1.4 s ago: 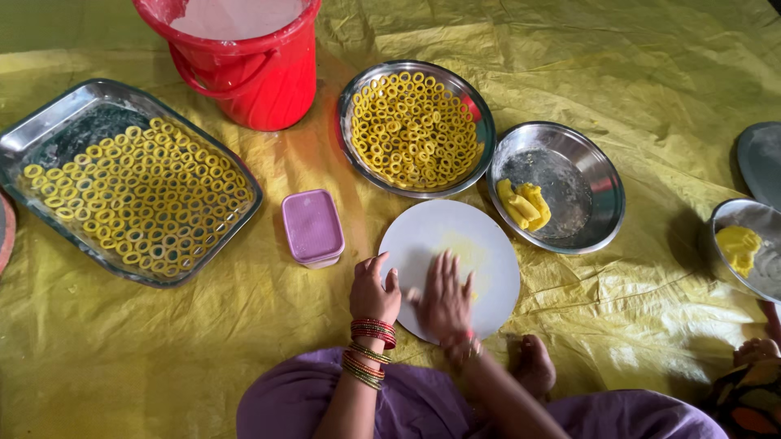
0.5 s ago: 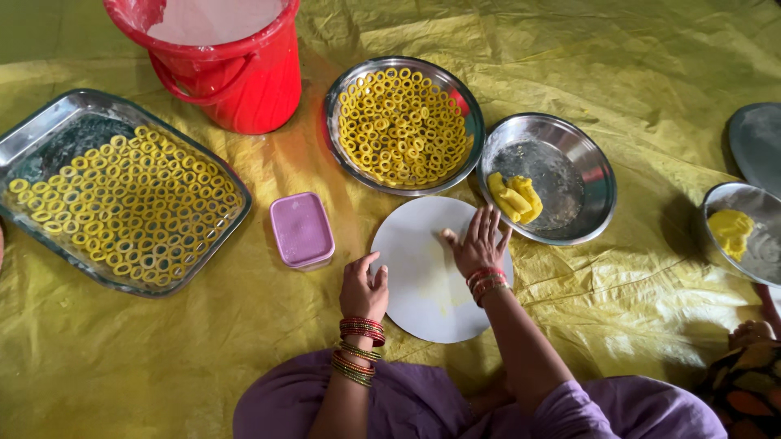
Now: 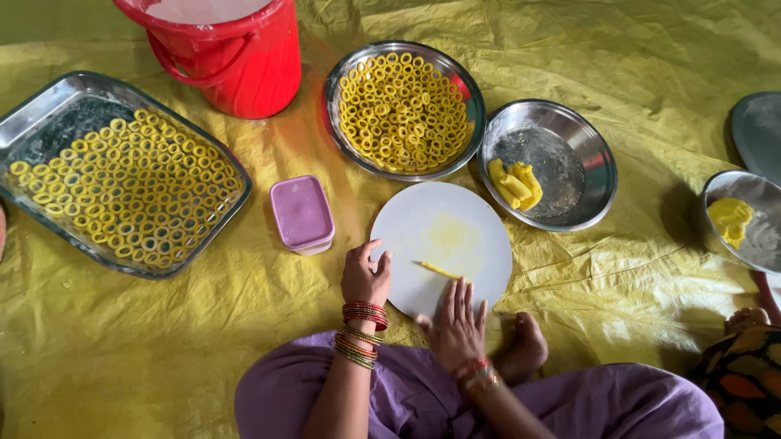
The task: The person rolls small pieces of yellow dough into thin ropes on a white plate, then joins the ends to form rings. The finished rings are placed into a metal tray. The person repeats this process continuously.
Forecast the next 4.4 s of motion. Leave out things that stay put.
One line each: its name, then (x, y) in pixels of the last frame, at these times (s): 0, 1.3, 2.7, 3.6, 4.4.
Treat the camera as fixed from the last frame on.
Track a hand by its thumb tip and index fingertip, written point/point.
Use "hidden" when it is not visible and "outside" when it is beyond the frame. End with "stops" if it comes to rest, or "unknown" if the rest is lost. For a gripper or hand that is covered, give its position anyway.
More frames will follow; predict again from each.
thin yellow dough rope: (439, 271) (438, 286) (464, 267) (475, 277) (446, 289)
right hand: (420, 312)/(455, 278) (423, 325)/(447, 283) (396, 267)/(432, 234) (409, 261)/(444, 228) (384, 306)/(410, 262)

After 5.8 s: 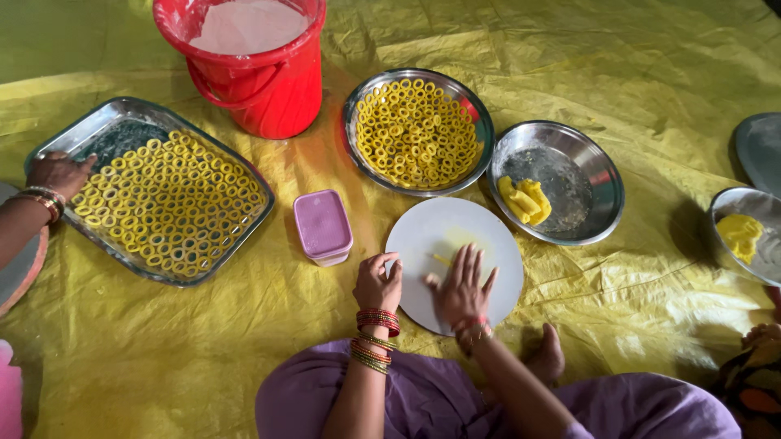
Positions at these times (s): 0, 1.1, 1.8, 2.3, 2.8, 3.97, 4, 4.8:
thin yellow dough rope: (444, 261) (443, 264) (431, 261) (429, 256) (473, 289) (439, 304) (443, 305) (457, 301)
left hand: (399, 263)/(395, 257) (400, 263)/(394, 255) (403, 263)/(396, 255) (402, 263)/(393, 253) (401, 265)/(394, 257) (425, 301)/(423, 301) (432, 303)/(427, 301) (455, 293)/(455, 264)
right hand: (426, 276)/(466, 248) (433, 282)/(475, 256) (412, 275)/(448, 242) (410, 268)/(444, 234) (408, 271)/(435, 235) (450, 316)/(455, 285) (449, 316)/(453, 286) (462, 306)/(448, 299)

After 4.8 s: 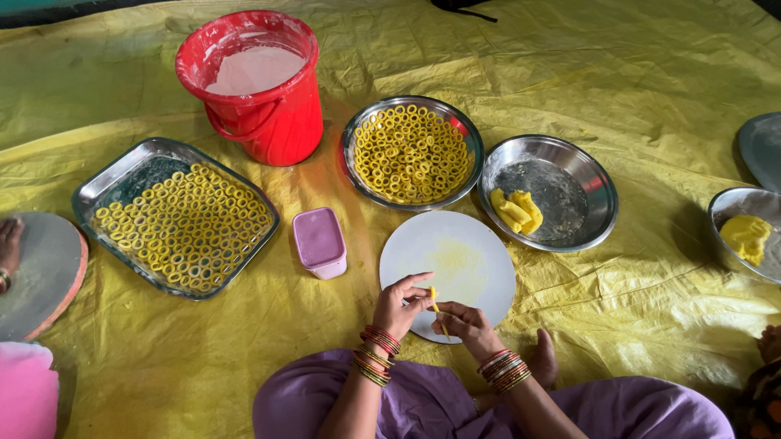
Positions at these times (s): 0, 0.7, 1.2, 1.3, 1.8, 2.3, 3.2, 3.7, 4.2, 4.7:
thin yellow dough rope: (437, 310) (440, 315) (448, 298) (447, 296) (443, 292) (443, 292) (444, 301) (429, 302) (436, 299) (433, 296)
small yellow dough ring: hidden hidden (418, 293) (420, 291) (434, 299) (437, 305) hidden hidden hidden hidden
left hand: (432, 301)/(431, 274) (429, 307)/(443, 280) (425, 300)/(415, 270) (424, 297)/(417, 272) (421, 292)/(425, 272) (428, 304)/(429, 286) (416, 292)/(414, 285) (426, 305)/(429, 300) (425, 302)/(430, 298) (426, 298)/(428, 284)
right hand: (443, 314)/(432, 309) (445, 313)/(436, 314) (451, 312)/(453, 290) (451, 313)/(453, 290) (449, 300)/(435, 299) (448, 307)/(444, 309) (444, 312)/(454, 302) (442, 301)/(437, 301) (449, 298)/(445, 290) (447, 303)/(444, 296)

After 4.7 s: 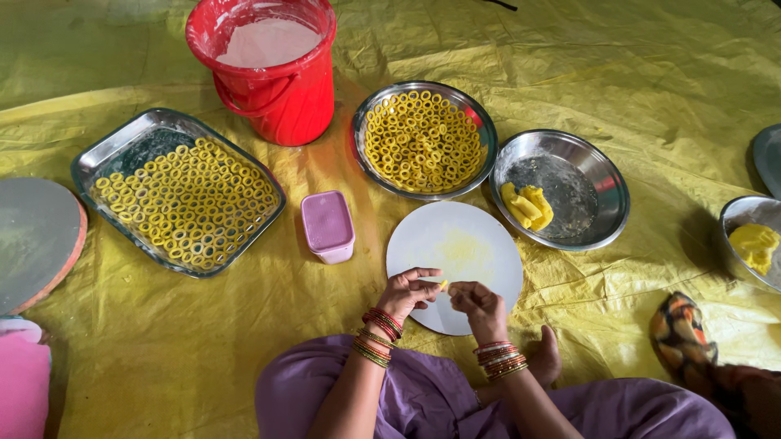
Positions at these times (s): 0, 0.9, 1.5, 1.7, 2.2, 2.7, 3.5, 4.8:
left hand: (438, 287)/(440, 274) (447, 293)/(451, 272) (444, 291)/(443, 266) (437, 282)/(444, 266) (440, 291)/(441, 274) (433, 280)/(437, 273) (423, 279)/(420, 270) (410, 266)/(406, 259)
right hand: (457, 294)/(455, 287) (470, 294)/(465, 276) (457, 292)/(448, 277) (456, 289)/(450, 284) (456, 291)/(452, 288) (461, 292)/(454, 294) (521, 215)/(518, 199) (428, 258)/(465, 227)

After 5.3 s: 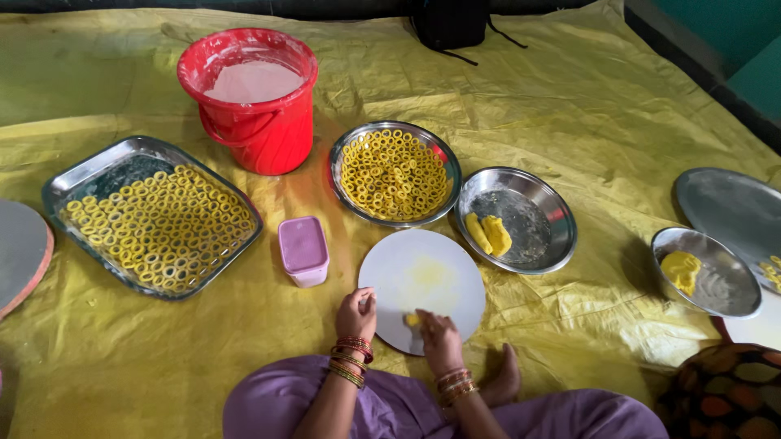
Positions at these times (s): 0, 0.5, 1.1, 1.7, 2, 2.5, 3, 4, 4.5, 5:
thick yellow dough log: (412, 320) (417, 313) (438, 319) (429, 320) (424, 320) (449, 296) (417, 322) (427, 294) stops
left hand: (374, 296)/(371, 291) (371, 302)/(369, 294) (466, 340)/(431, 296) (468, 243)/(441, 207) (454, 356)/(430, 308) (468, 296)/(438, 257) (415, 331)/(406, 308) (417, 349)/(405, 328) (441, 359)/(431, 346) (456, 362)/(450, 342)
right hand: (421, 323)/(419, 309) (424, 326)/(432, 291) (615, 317)/(620, 297) (614, 311)/(587, 305) (595, 311)/(571, 305) (589, 314)/(568, 310) (437, 334)/(438, 307) (474, 304)/(471, 291) (518, 311)/(509, 304) (479, 327)/(478, 319)

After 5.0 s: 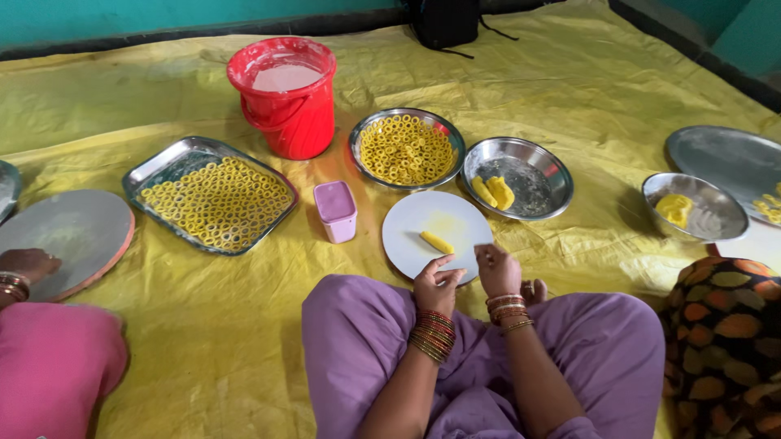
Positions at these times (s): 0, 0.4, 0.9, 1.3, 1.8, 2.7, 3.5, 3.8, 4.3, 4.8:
thick yellow dough log: (437, 243) (437, 243) (437, 243) (437, 243) (437, 243) (437, 243) (424, 227) (441, 205) (415, 241) (441, 246)
left hand: (461, 274)/(455, 260) (490, 305)/(483, 294) (466, 327)/(460, 324) (468, 315)/(444, 318) (470, 318)/(453, 317) (475, 319)/(458, 310) (402, 274)/(387, 218) stops
right hand: (480, 252)/(480, 248) (506, 225)/(502, 221) (547, 221)/(494, 199) (585, 216)/(511, 184) (582, 218)/(505, 191) (514, 221)/(492, 215) (405, 229)/(438, 207) (439, 170)/(472, 158) (416, 238)/(421, 224) (402, 245)/(427, 220)

